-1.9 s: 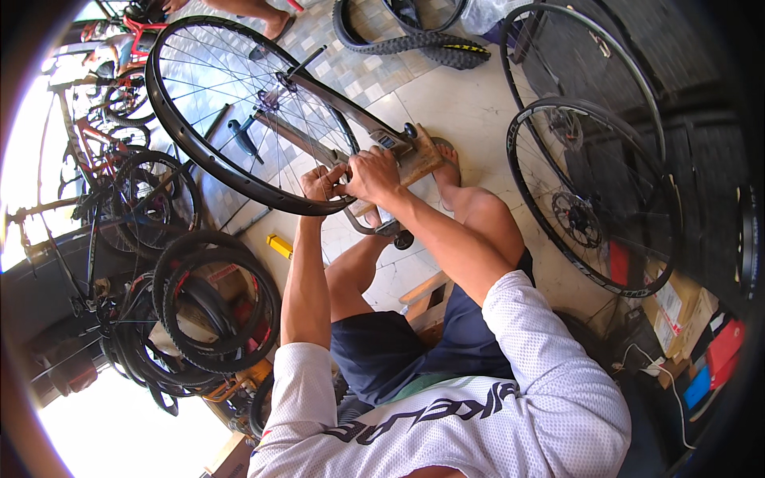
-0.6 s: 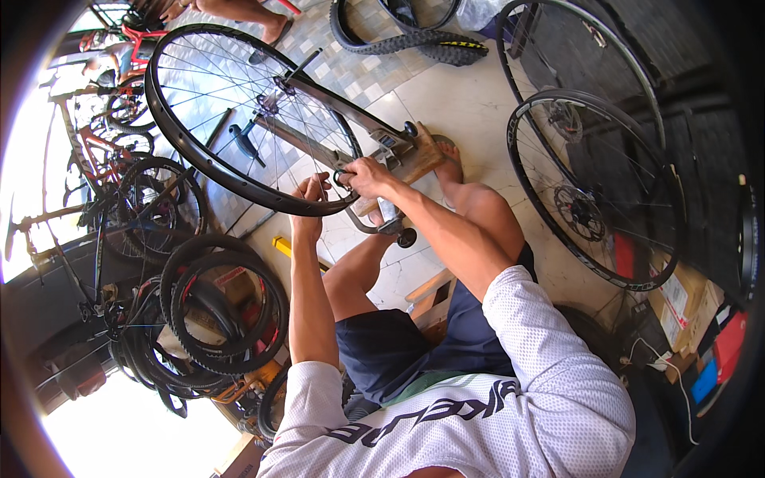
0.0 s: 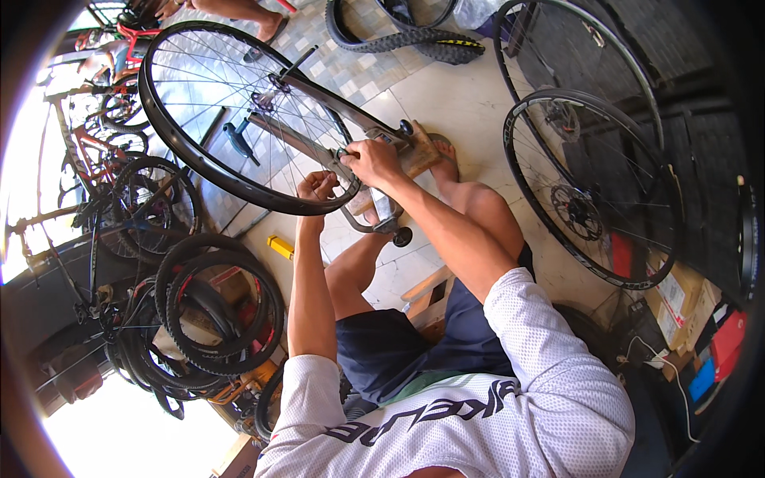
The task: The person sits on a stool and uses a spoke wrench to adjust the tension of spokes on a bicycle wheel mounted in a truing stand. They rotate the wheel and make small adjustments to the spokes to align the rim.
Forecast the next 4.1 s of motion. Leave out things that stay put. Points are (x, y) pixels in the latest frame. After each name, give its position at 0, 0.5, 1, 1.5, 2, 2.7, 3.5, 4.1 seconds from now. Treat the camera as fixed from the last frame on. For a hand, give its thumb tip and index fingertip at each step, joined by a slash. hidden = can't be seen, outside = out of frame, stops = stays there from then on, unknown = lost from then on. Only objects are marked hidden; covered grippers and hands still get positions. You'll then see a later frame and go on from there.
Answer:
small spoke wrench: (343, 155) (344, 174) (340, 173) (335, 175) (334, 174) (327, 172) (340, 151) (341, 154)
left hand: (334, 173)/(333, 175) (335, 171)/(336, 175) (331, 168)/(334, 182) (346, 184)/(329, 178) (327, 168)/(321, 186) (316, 161)/(317, 182) (328, 170)/(328, 173) (335, 165)/(336, 168)
right hand: (342, 158)/(348, 153) (340, 174)/(353, 169) (336, 176)/(343, 171) (332, 183)/(332, 154) (331, 182)/(324, 171) (330, 186)/(327, 165) (340, 158)/(347, 153) (341, 161)/(348, 156)

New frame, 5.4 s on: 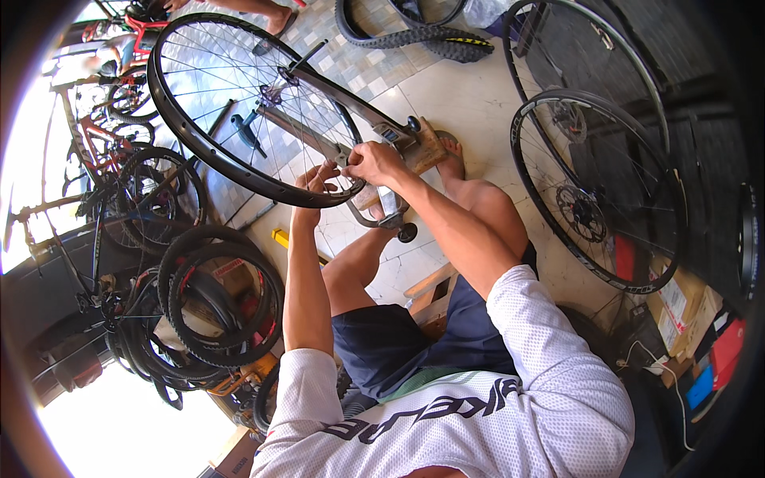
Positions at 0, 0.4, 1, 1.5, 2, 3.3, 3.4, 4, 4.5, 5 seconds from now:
left hand: (327, 160)/(336, 168) (334, 163)/(340, 175) (337, 157)/(336, 172) (344, 158)/(338, 178) (325, 161)/(331, 164) (337, 163)/(341, 169) (339, 161)/(338, 172) (335, 159)/(328, 174) (307, 160)/(323, 165) (304, 159)/(319, 154)
right hand: (345, 173)/(352, 165) (340, 176)/(345, 167) (341, 173)/(338, 146) (344, 173)/(343, 151) (339, 170)/(341, 159) (345, 174)/(347, 167) (348, 172)/(350, 165) (347, 171)/(351, 163) (338, 176)/(345, 168) (336, 172)/(341, 166)

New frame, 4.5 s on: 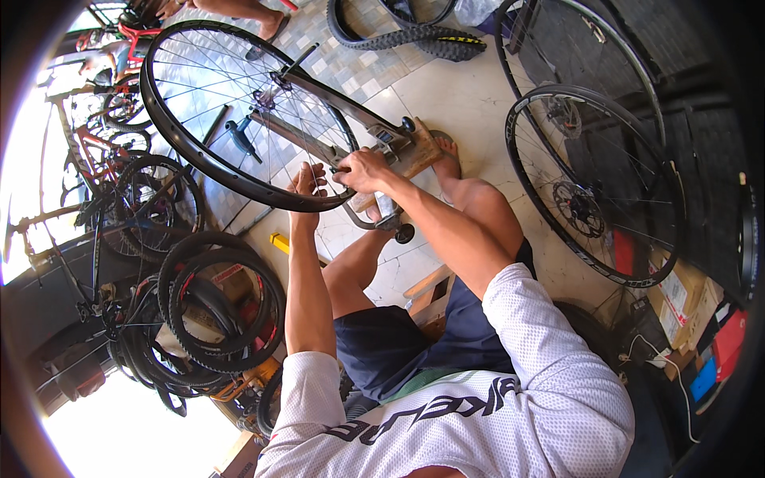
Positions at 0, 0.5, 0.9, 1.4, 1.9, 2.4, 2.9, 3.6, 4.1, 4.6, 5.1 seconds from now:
small spoke wrench: (337, 173) (335, 172) (347, 137) (355, 130) (354, 130) (357, 136) (358, 135) (352, 143) stops
left hand: (303, 163)/(318, 168) (300, 163)/(315, 157) (335, 168)/(335, 161) (338, 165)/(335, 160) (283, 164)/(278, 156) (212, 159)/(219, 172) (312, 199)/(300, 200) (262, 180)/(261, 192) (286, 185)/(279, 195) (343, 197)/(330, 200) (229, 154)/(225, 175)
right hand: (334, 179)/(340, 171) (332, 175)/(337, 169) (346, 136)/(342, 132) (344, 129)/(345, 126) (342, 131)/(346, 129) (340, 139)/(344, 137) (341, 141)/(347, 136) (348, 151)/(350, 143) (347, 148)/(345, 148) stops

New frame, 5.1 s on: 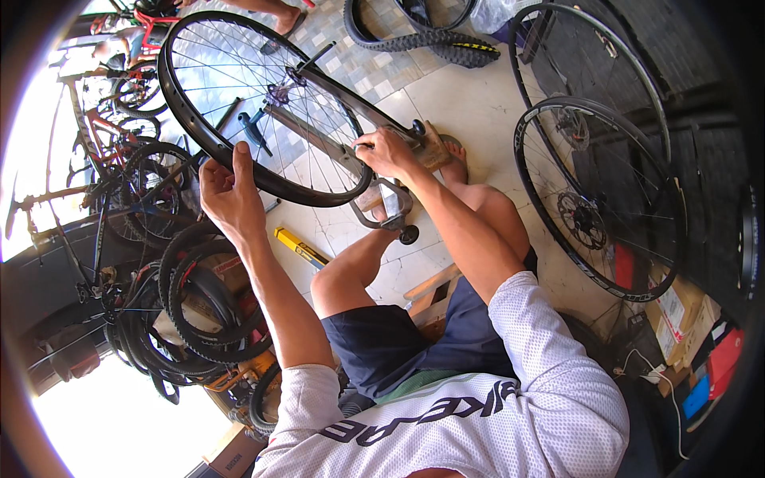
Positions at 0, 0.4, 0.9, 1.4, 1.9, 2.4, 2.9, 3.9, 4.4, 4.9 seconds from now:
left hand: (244, 144)/(238, 164) (304, 179)/(293, 189) (321, 184)/(303, 184) (309, 178)/(297, 190) (302, 178)/(283, 183) (327, 192)/(314, 194) (319, 185)/(305, 192) (301, 180)/(288, 190) (330, 190)/(317, 194) (317, 184)/(305, 193)

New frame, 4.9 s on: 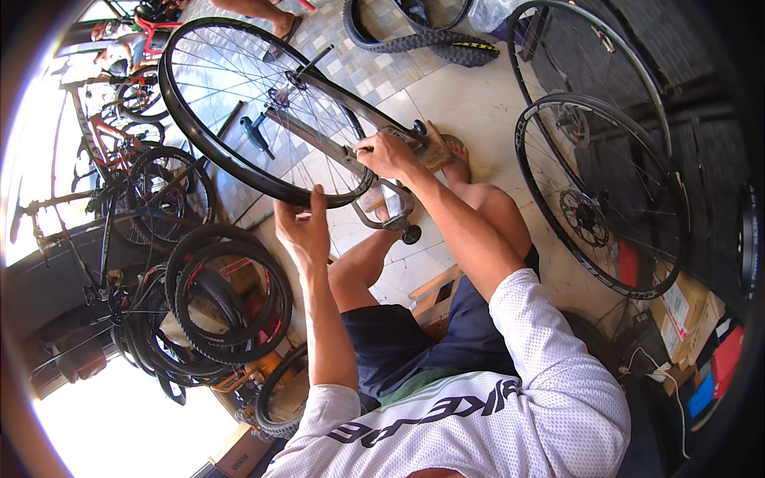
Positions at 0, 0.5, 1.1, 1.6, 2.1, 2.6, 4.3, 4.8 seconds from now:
small spoke wrench: (365, 148) (363, 150) (361, 155) (361, 160) (362, 157) (353, 167) stops
left hand: (318, 187)/(307, 195) (320, 186)/(307, 192) (263, 161)/(259, 184) (261, 177)/(277, 173) (346, 152)/(347, 153) stops
right hand: (360, 156)/(356, 151) (359, 156)/(357, 152) (361, 157)/(359, 152) (360, 166)/(368, 162) (359, 165)/(370, 162) (345, 168)/(356, 178) (356, 173)/(351, 179) (345, 173)/(355, 178)

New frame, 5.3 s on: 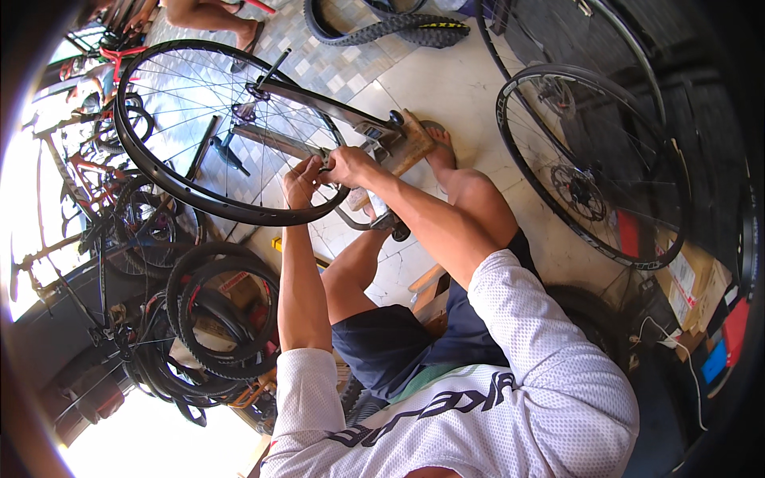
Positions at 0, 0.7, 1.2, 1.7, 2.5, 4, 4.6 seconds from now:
small spoke wrench: (325, 165) (325, 136) (329, 146) (332, 171) (325, 172) (321, 180) (319, 173)
left hand: (317, 157)/(320, 159) (310, 164)/(313, 164) (301, 167)/(307, 170) (300, 169)/(307, 171) (303, 167)/(311, 172) stops
right hand: (320, 181)/(334, 171) (323, 131)/(329, 130) (326, 145)/(328, 142) (336, 170)/(327, 173) (319, 181)/(336, 171) (315, 178)/(328, 188) (319, 182)/(325, 174)

